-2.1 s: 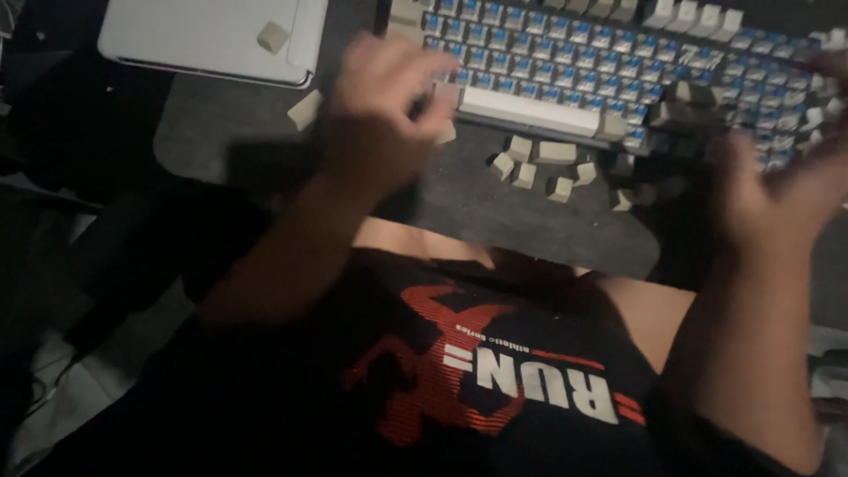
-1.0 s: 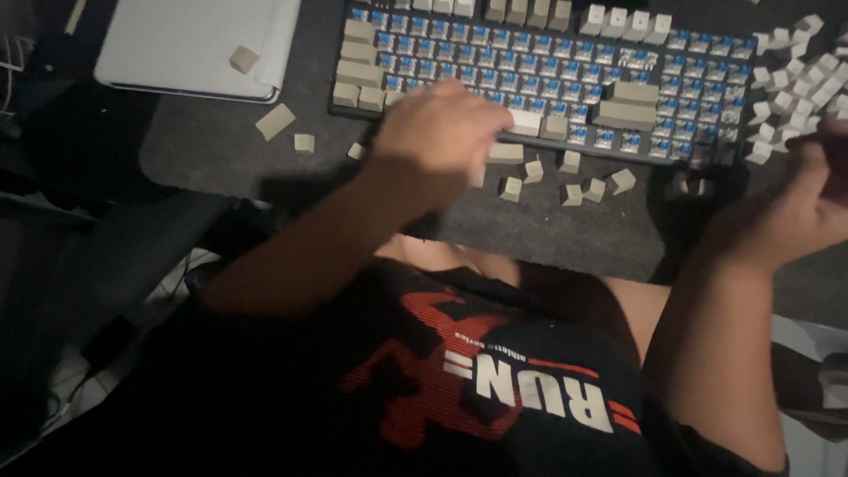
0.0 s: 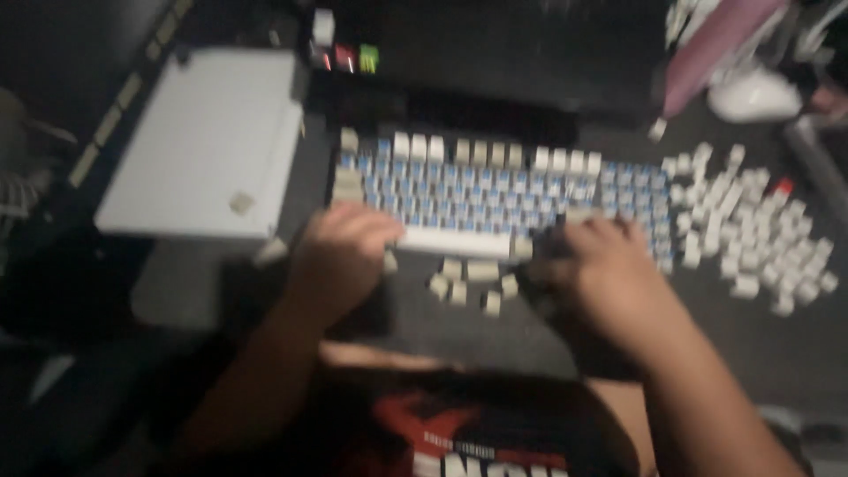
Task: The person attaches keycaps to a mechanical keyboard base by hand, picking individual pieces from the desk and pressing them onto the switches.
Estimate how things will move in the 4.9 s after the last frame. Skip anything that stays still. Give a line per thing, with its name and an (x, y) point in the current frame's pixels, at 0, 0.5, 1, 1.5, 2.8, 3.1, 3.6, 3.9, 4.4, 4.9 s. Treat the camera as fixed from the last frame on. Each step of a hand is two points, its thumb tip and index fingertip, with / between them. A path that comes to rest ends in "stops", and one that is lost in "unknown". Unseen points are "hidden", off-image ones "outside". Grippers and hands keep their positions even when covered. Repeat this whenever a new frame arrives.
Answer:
right hand: (557, 293)/(534, 268) (546, 300)/(524, 287) (580, 289)/(579, 264) (534, 303)/(537, 285) (730, 281)/(719, 258) (672, 292)/(665, 273) (644, 273)/(631, 255) (672, 276)/(654, 260) (714, 279)/(693, 261) (693, 304)/(696, 283)

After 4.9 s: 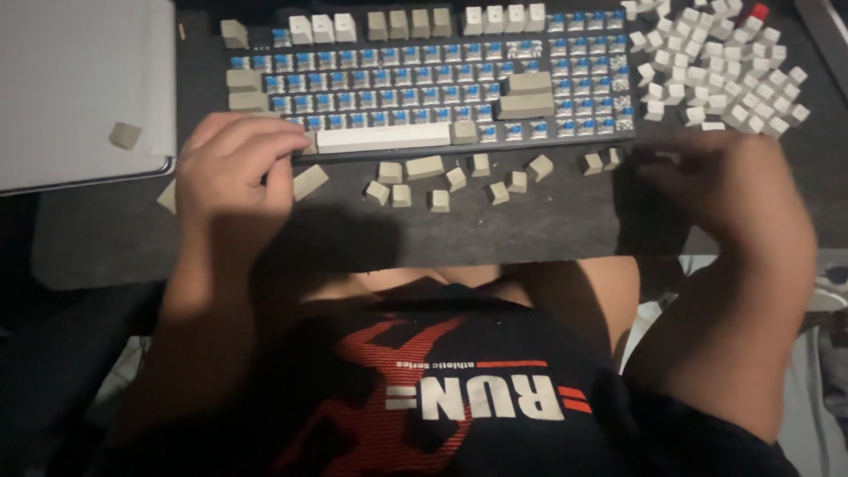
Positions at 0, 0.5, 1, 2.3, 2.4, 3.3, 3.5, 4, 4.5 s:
small gray keycap: (440, 200) (440, 200) (440, 200) (428, 211) (430, 212) (560, 53) stops
left hand: (279, 145)/(295, 145) (254, 152)/(274, 145) (238, 150)/(257, 146) (255, 176)/(248, 168) (260, 177)/(252, 170) (247, 167)/(246, 158) (246, 164)/(243, 156) (234, 157)/(231, 153) (224, 170)/(230, 162)
right hand: (654, 172)/(657, 147) (605, 179)/(597, 165) (573, 193)/(552, 180) (492, 213)/(475, 198) (486, 216)/(472, 198) (583, 61)/(583, 49) (593, 52)/(586, 48) (620, 45)/(615, 48) (607, 65)/(590, 48)

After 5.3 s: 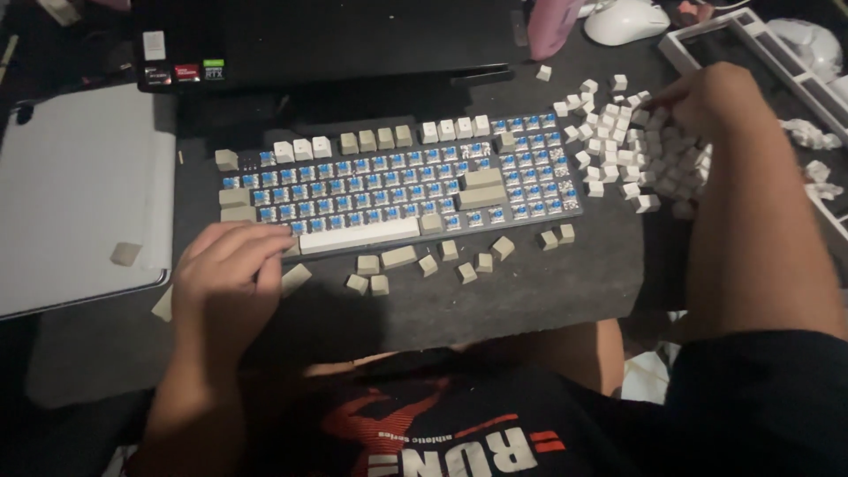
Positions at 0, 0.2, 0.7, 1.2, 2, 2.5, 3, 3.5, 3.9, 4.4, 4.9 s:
red keycap: (598, 110) (591, 109) (574, 105) (554, 120) (548, 123) stops
left hand: (268, 246)/(284, 239) (269, 247)/(285, 239) (270, 249)/(281, 243) (259, 256)/(272, 249) (267, 254)/(283, 249) (271, 258)/(285, 248) (264, 251)/(278, 244) (238, 255)/(244, 250) (213, 261)/(224, 255) (196, 267)/(221, 260) (224, 293)/(230, 283)
right hand: (684, 111)/(657, 101) (685, 107)/(674, 96) (583, 116)/(580, 94) (553, 125)/(554, 108) (559, 128)/(556, 112) (565, 127)/(560, 109) (587, 131)/(584, 107) (560, 143)/(579, 108) (558, 138)/(551, 138) (501, 169)/(517, 141) (352, 288)/(326, 272)

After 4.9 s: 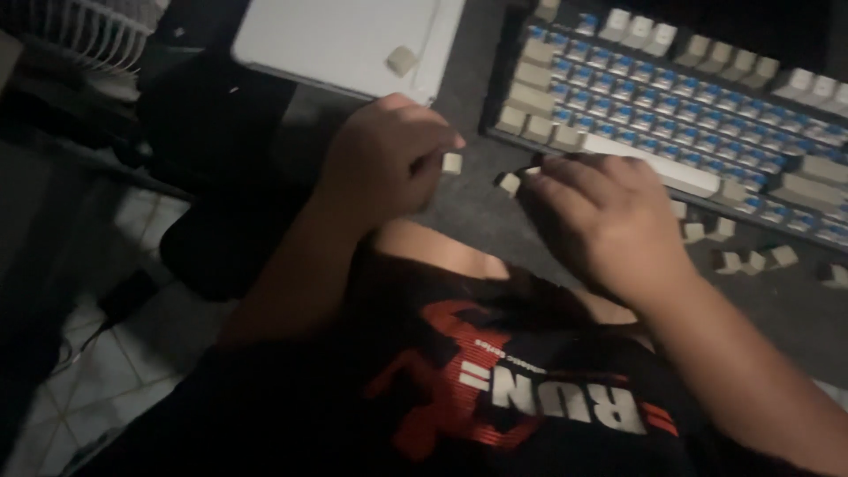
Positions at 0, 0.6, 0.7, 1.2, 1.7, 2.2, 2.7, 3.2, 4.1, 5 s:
long gray keycap: (533, 174) (642, 162) (794, 163) outside outside outside outside outside outside outside
left hand: (437, 153)/(450, 146) (473, 173)/(473, 160) (472, 172)/(473, 159) (498, 172)/(505, 160) (519, 171)/(526, 155) (520, 171)/(529, 156) (510, 175)/(520, 163) (489, 164)/(499, 154) (480, 151)/(490, 140) (509, 161)/(519, 149)
right hand: (553, 207)/(541, 179) (645, 196)/(663, 170) (757, 204)/(798, 176) outside (846, 243)/outside outside outside outside outside (841, 223)/outside

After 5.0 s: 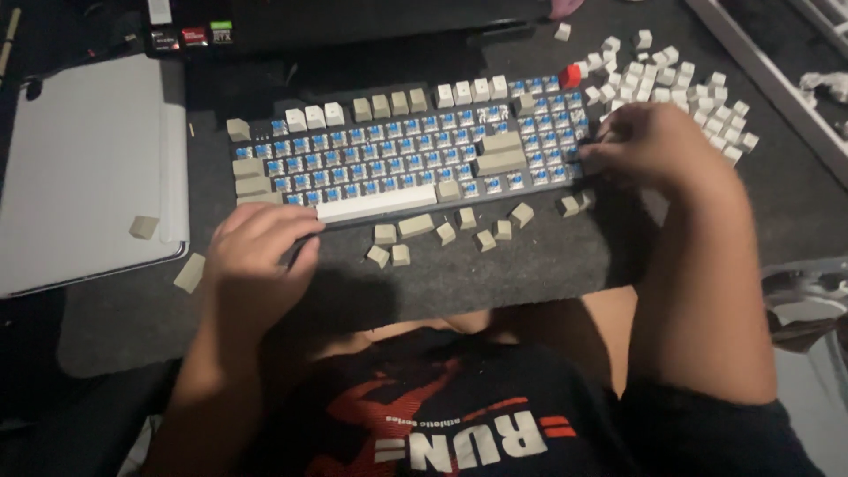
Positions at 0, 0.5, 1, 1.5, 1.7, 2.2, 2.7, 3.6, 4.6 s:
long gray keycap: (598, 139) (616, 146) (603, 156) (599, 154) (599, 153) (592, 152) (594, 152) (600, 156) (589, 155)
left hand: (314, 236)/(314, 224) (315, 237)/(317, 222) (318, 239)/(318, 225) (318, 242)/(318, 226) (317, 243)/(317, 227) (309, 246)/(308, 231) (303, 245)/(303, 230) (301, 240)/(304, 229) (294, 233)/(297, 221)
right hand: (593, 155)/(610, 143) (613, 158)/(620, 140) (603, 162)/(614, 147) (598, 165)/(607, 151) (605, 163)/(610, 160) (598, 183)/(604, 152) (599, 157)/(603, 148) (605, 164)/(613, 158) (598, 179)/(622, 144)

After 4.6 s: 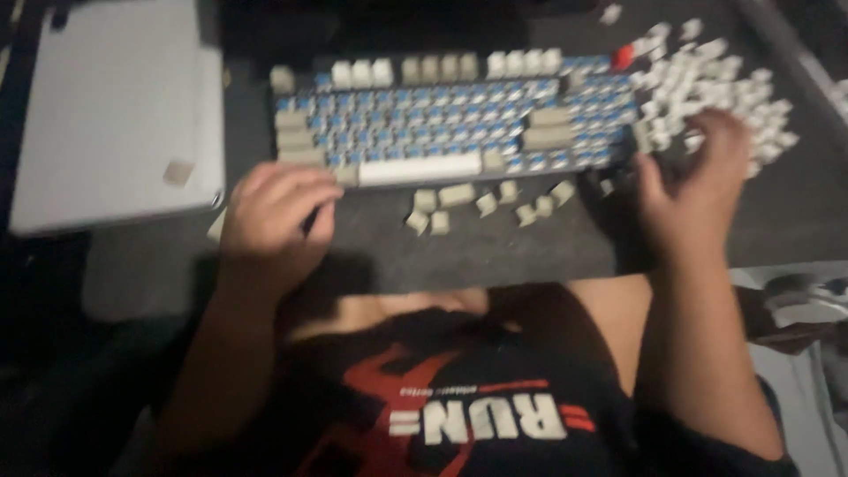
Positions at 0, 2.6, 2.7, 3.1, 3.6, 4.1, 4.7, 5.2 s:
small gray keycap: (320, 236) (320, 236) (320, 236) (332, 233) (429, 204) (600, 84) (573, 85) (585, 79)
left hand: (326, 203)/(331, 191) (360, 236)/(356, 207) (362, 242)/(357, 202) (358, 240)/(367, 212) (435, 211)/(433, 186) (457, 240)/(449, 219) (386, 228)/(376, 211) (231, 192)/(214, 178)

